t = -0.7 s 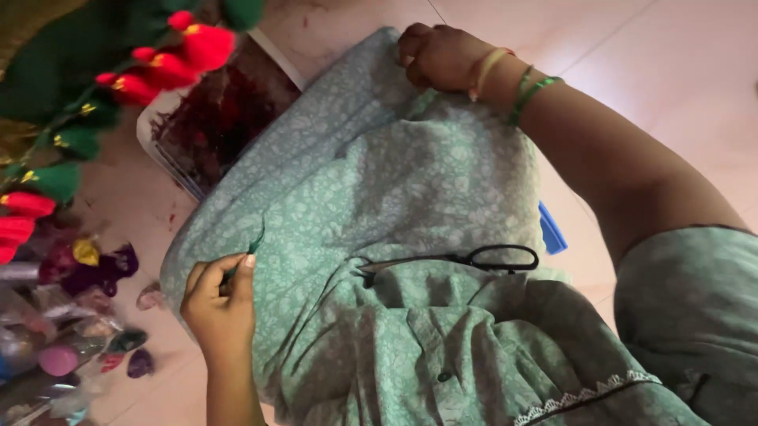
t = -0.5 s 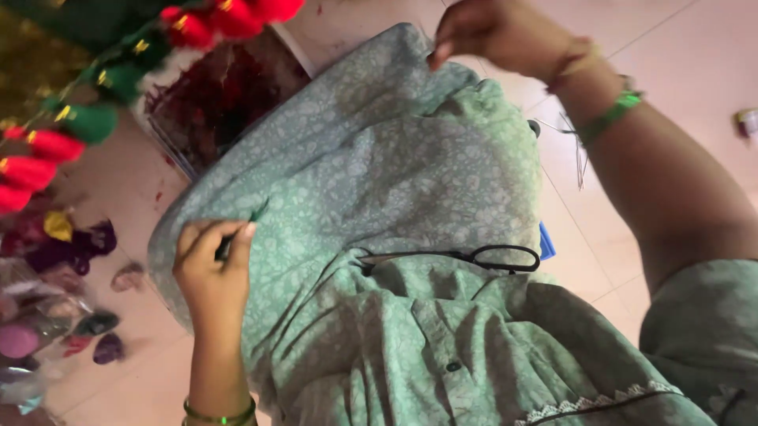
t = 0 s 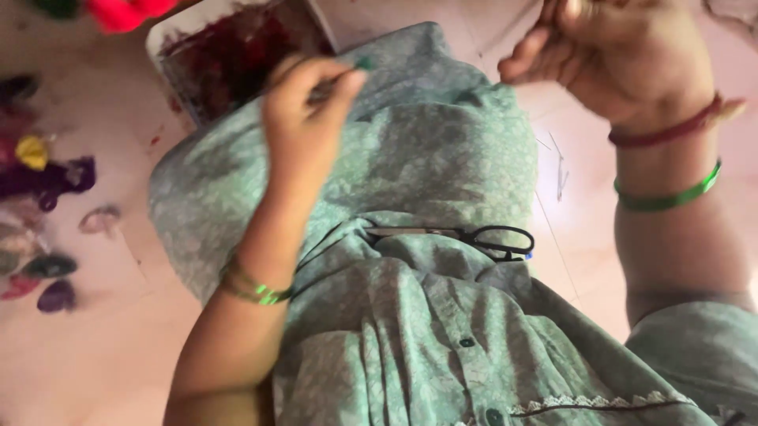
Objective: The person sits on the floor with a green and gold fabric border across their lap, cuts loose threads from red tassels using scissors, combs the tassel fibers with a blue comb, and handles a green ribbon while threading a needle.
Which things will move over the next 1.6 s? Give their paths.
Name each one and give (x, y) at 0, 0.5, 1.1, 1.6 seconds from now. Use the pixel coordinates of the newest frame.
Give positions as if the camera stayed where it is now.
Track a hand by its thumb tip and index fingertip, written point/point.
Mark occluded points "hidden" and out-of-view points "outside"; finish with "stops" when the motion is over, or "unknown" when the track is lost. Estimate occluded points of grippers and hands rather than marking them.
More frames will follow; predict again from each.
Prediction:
small green tassel: (349, 71) (426, 71) (406, 99) (437, 132)
thin metal needle: hidden (466, 69) (539, 123) hidden
left hand: (360, 77)/(347, 78) (426, 80)/(422, 80) (399, 103)/(390, 103) (433, 112)/(422, 105)
right hand: (574, 3)/(557, 28) (488, 67)/(476, 78) (542, 121)/(545, 115) (444, 127)/(442, 110)

